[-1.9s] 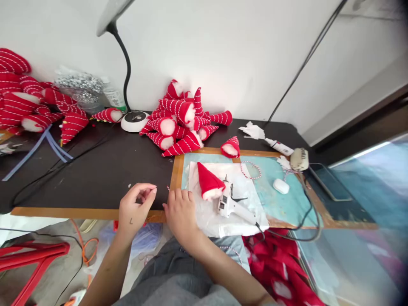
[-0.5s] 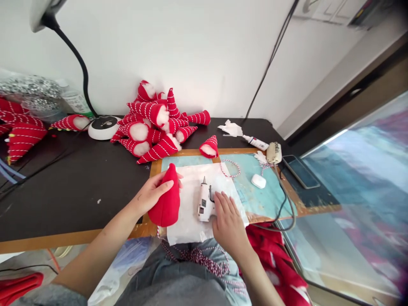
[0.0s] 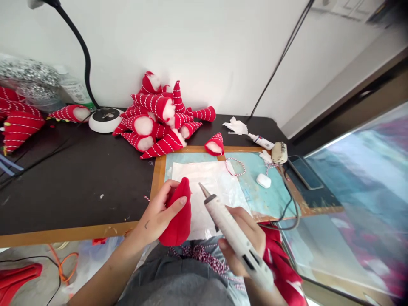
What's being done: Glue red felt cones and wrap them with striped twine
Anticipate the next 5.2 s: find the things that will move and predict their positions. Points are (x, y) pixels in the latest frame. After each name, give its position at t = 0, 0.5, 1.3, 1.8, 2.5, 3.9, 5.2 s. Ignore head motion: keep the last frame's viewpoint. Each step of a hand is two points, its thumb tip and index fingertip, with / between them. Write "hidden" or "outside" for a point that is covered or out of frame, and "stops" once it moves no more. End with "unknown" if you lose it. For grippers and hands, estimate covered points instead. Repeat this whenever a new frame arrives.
plain red felt cone: (177, 216) (182, 219) (179, 218) (180, 219) (179, 200) (149, 192) (111, 227)
white hot glue gun: (235, 235) (227, 230) (223, 225) (222, 226) hidden (234, 238) (218, 201)
left hand: (187, 195)/(182, 193) (193, 201)/(189, 197) (191, 199)/(186, 197) (193, 199)/(188, 198) (185, 198)/(187, 192) (165, 192)/(174, 189) (101, 211)/(109, 196)
right hand: (221, 235)/(217, 228) (217, 231)/(218, 237) (212, 226)/(216, 233) (214, 226)/(217, 232) unknown

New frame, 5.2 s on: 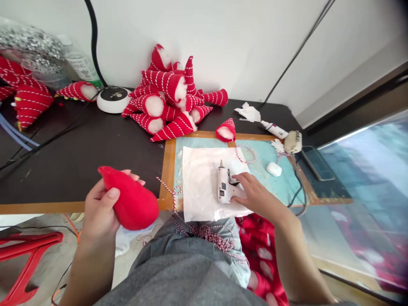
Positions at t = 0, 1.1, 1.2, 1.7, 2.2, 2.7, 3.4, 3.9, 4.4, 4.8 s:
plain red felt cone: (132, 201) (154, 209) (170, 210) (200, 224) (204, 217) (203, 217) (202, 220) stops
red and white striped twine: (204, 234) (192, 237) (191, 237) (177, 213) (182, 226) (183, 226) (184, 224) (183, 226) (184, 229) (185, 230)
left hand: (122, 185)/(125, 174) (147, 194)/(150, 188) (144, 189)/(155, 192) (167, 178)/(163, 184) (201, 188)/(194, 191) (205, 188)/(194, 189) (199, 182)/(194, 182) (200, 187)/(189, 188) (197, 186)/(191, 187) (196, 196)/(198, 191)
right hand: (235, 196)/(232, 181) (147, 220)/(158, 189) (167, 213)/(176, 188) (197, 212)/(196, 202) (201, 209)/(198, 197) (199, 211)/(195, 199) (197, 214)/(192, 203) stops

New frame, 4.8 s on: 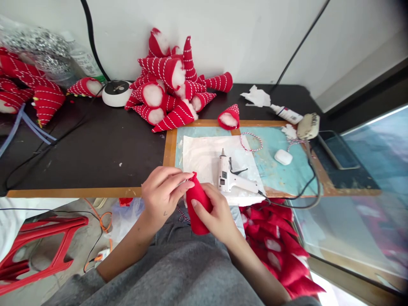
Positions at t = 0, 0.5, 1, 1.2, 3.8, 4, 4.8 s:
plain red felt cone: (198, 207) (197, 209) (198, 213) (197, 213) (198, 225) (194, 227) (200, 222)
red and white striped twine: (183, 214) (183, 216) (187, 186) (188, 177) (213, 254) (207, 255) (198, 261)
left hand: (190, 180)/(193, 176) (170, 163)/(175, 176) (183, 173)/(181, 167) (190, 176)/(193, 176) (195, 211)/(194, 201) (196, 211)/(191, 199) (186, 213)/(185, 211)

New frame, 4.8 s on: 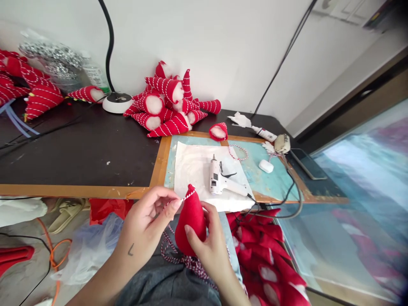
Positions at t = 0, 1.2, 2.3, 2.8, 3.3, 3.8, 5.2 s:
plain red felt cone: (191, 223) (190, 239) (181, 232) (201, 218) (201, 215) (200, 220) (195, 214)
red and white striped twine: (188, 262) (170, 240) (200, 264) (194, 254) (191, 253) (192, 253) (187, 249)
left hand: (179, 199)/(177, 201) (179, 189)/(177, 195) (191, 211)/(189, 206) (181, 211)/(182, 212) (178, 198)/(178, 196) (175, 193)/(172, 196) (174, 204)/(176, 210)
right hand: (188, 225)/(195, 204) (199, 230)/(189, 213) (186, 238)/(185, 209) (195, 218)/(206, 205) (195, 217)/(206, 206) (194, 218)/(203, 208) (189, 217)/(200, 207)

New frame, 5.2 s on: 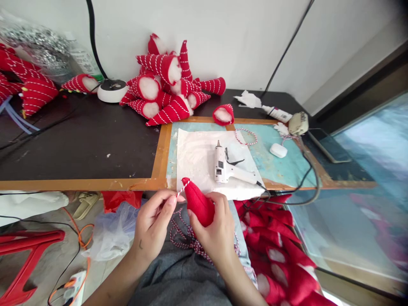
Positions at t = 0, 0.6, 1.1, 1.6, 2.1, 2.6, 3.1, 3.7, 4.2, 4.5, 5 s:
plain red felt cone: (200, 205) (188, 223) (182, 223) (184, 225) (184, 223) (182, 222) (178, 222) (194, 214) (200, 197) (195, 216) (193, 218)
white hot glue gun: (228, 167) (228, 167) (254, 239) (237, 228) (240, 228) (229, 221) (230, 163) stops
red and white striped twine: (191, 241) (218, 251) (213, 250) (212, 250) (212, 249) (211, 247) (213, 251) (176, 236) (189, 242) (174, 237) (173, 238)
left hand: (175, 196)/(179, 202) (192, 199)/(194, 200) (187, 198)/(190, 197) (190, 201)/(194, 197) (190, 198)/(192, 196) (187, 196)/(190, 194) (177, 194)/(183, 199) (183, 198)/(173, 171) (159, 191)/(160, 188) (168, 187)/(168, 189) (172, 180)/(169, 184)
right hand: (193, 207)/(204, 197) (239, 181)/(234, 159) (236, 224)/(233, 224) (225, 227)/(228, 235) (227, 225)/(229, 234) (218, 220)/(222, 227) (235, 172)/(235, 166) (178, 216)/(187, 190) (192, 200)/(201, 185) (188, 207)/(190, 191) (186, 212)/(187, 194)

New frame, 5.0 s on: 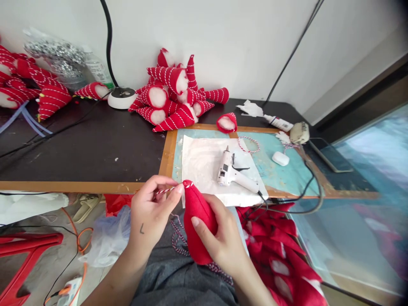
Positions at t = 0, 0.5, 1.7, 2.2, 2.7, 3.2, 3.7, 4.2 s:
plain red felt cone: (199, 223) (197, 224) (203, 216) (207, 236) (193, 215) (200, 231) (213, 249) (197, 227)
red and white striped twine: (180, 241) (214, 261) (210, 258) (182, 244) (208, 256) (220, 270) (181, 244) (216, 258)
left hand: (180, 185)/(177, 189) (188, 198)/(184, 205) (185, 195)/(179, 202) (190, 203)/(191, 199) (192, 197)/(189, 192) (192, 203)/(190, 195) (206, 222)/(205, 218) (199, 207)/(195, 202)
right hand: (192, 216)/(193, 199) (198, 213)/(197, 199) (200, 209)/(199, 204) (213, 220)/(193, 212) (202, 216)/(201, 202) (205, 219)/(193, 209) (211, 224)/(194, 243) (208, 224)/(195, 210)

